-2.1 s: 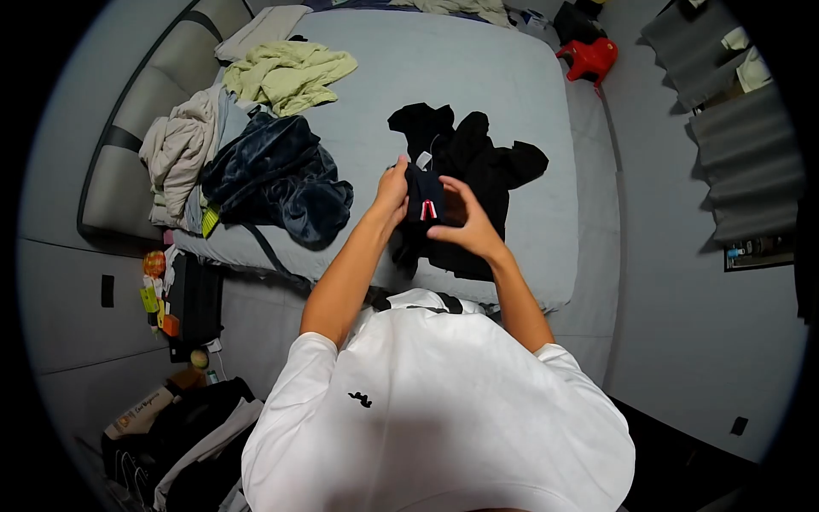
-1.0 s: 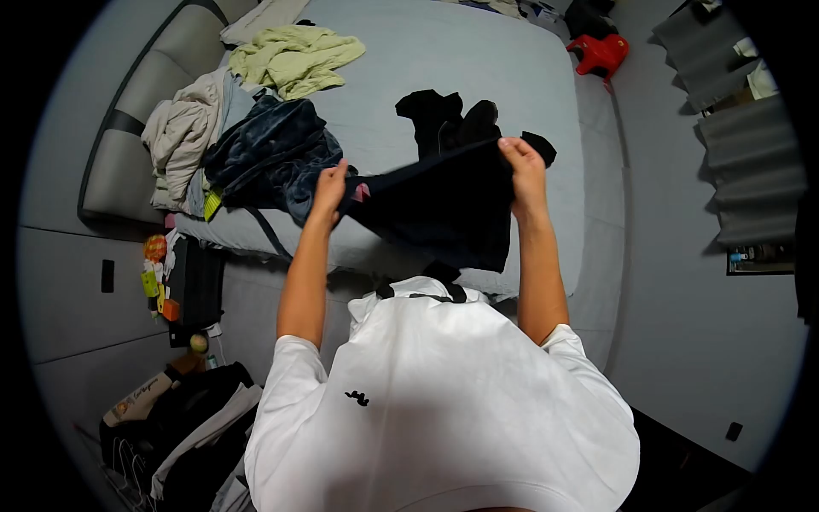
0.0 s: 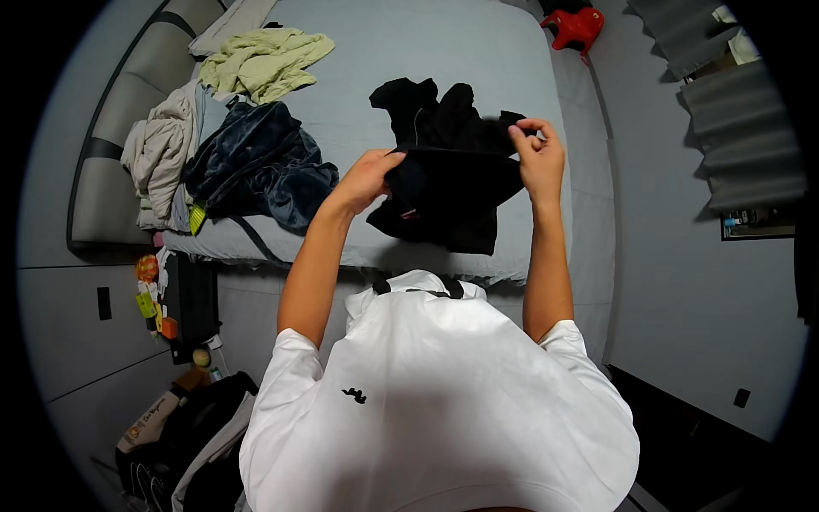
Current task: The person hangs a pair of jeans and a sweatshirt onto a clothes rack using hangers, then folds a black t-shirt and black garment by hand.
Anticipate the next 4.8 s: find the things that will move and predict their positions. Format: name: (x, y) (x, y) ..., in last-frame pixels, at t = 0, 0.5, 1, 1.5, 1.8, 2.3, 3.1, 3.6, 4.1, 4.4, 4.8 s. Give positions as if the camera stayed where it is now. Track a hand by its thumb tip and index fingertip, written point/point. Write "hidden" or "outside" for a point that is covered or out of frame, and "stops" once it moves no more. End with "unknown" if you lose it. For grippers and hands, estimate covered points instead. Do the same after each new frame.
navy sweatshirt: (448, 186) (403, 181) (375, 199) (343, 203) (398, 218) (371, 189) (333, 180) (363, 207) (369, 197) (439, 176) (434, 188)
left hand: (400, 154)/(413, 163) (371, 132)/(399, 133) (338, 136)/(350, 154) (247, 165)/(279, 151) (378, 213)/(370, 157) (337, 144)/(348, 129) (282, 148)/(318, 139) (368, 191)/(369, 187) (266, 172)/(297, 157) (371, 215)/(376, 224) (413, 215)/(409, 216)
right hand: (514, 127)/(519, 128) (412, 215)/(405, 209) (365, 235)/(354, 233) (412, 188)/(408, 182) (381, 182)/(374, 169) (398, 202)/(398, 173) (368, 156)/(375, 157) (379, 174)/(375, 166) (460, 145)/(460, 145) (530, 113)/(513, 108) (507, 143)/(463, 123)

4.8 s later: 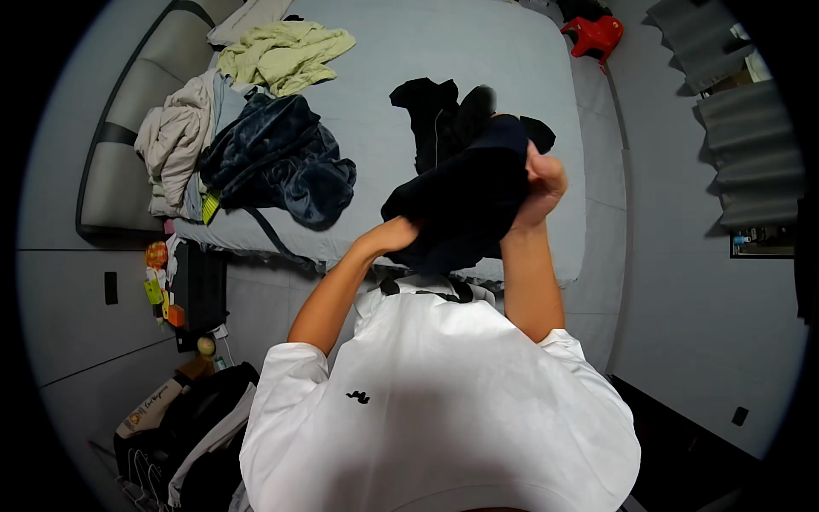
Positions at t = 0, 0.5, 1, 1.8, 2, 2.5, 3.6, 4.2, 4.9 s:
navy sweatshirt: (461, 195) (477, 201) (437, 197) (428, 199) (420, 197) (422, 194) (415, 219) (376, 180) (421, 197)
left hand: (436, 218)/(430, 218) (459, 226)/(464, 225) (400, 244)/(386, 240) (331, 184)/(344, 206) (302, 209)/(321, 207) (364, 175)/(367, 188) (344, 175)/(353, 177) (395, 176)/(421, 154) (333, 158)/(328, 137)
right hand: (542, 158)/(501, 135) (553, 157)/(533, 149) (513, 196)/(512, 201) (436, 194)/(421, 186) (406, 184)/(409, 170) (410, 192)/(404, 177) (442, 205)/(433, 191) (428, 181)/(421, 150) (501, 140)/(497, 116)

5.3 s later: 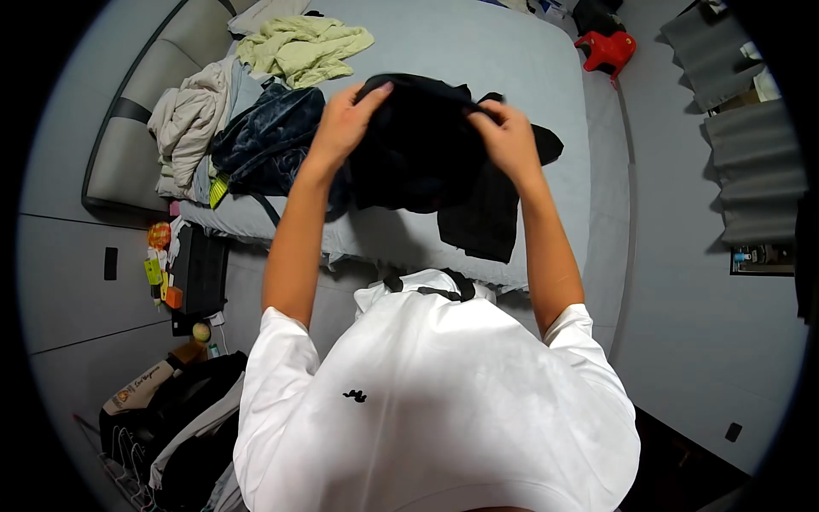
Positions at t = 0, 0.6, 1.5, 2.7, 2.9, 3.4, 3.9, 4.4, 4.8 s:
navy sweatshirt: (416, 143) (398, 158) (399, 174) (408, 213) (431, 217) (423, 198) (400, 203) (398, 194) (404, 209)
left hand: (386, 87)/(394, 95) (323, 103)/(312, 116) (349, 132)/(342, 155) (392, 181)/(381, 154) (395, 162)/(390, 140) (403, 145)/(408, 159) (365, 123)/(382, 137) (345, 150)/(356, 162) (376, 179)/(362, 183)
right hand: (469, 115)/(469, 118) (489, 168)/(469, 157) (463, 136)/(458, 127) (397, 164)/(403, 158) (405, 163)/(408, 144) (426, 158)/(451, 147) (435, 180)/(444, 193) (460, 152)/(450, 169) (452, 190)/(440, 153)

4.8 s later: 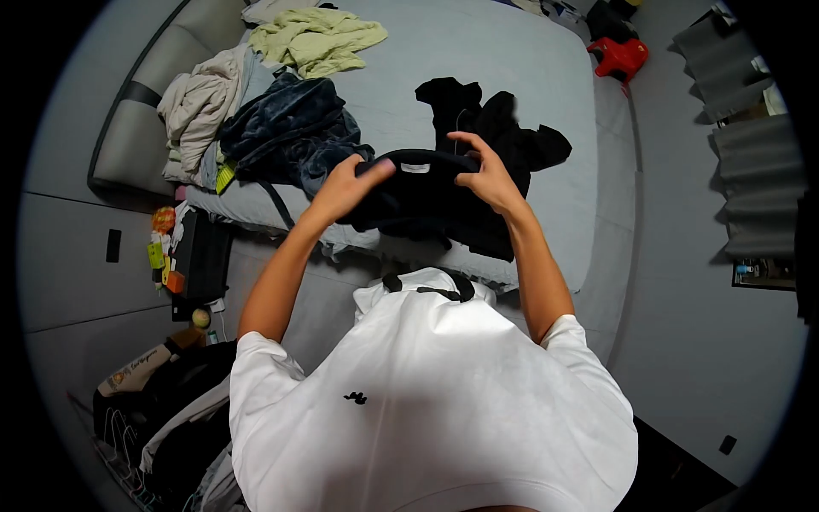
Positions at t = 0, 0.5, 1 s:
navy sweatshirt: (412, 198) (406, 192) (419, 161)
left hand: (385, 167)/(371, 172) (353, 166)/(348, 156) (330, 150)/(328, 156)
right hand: (460, 182)/(450, 144) (476, 173)/(470, 152) (524, 158)/(511, 131)

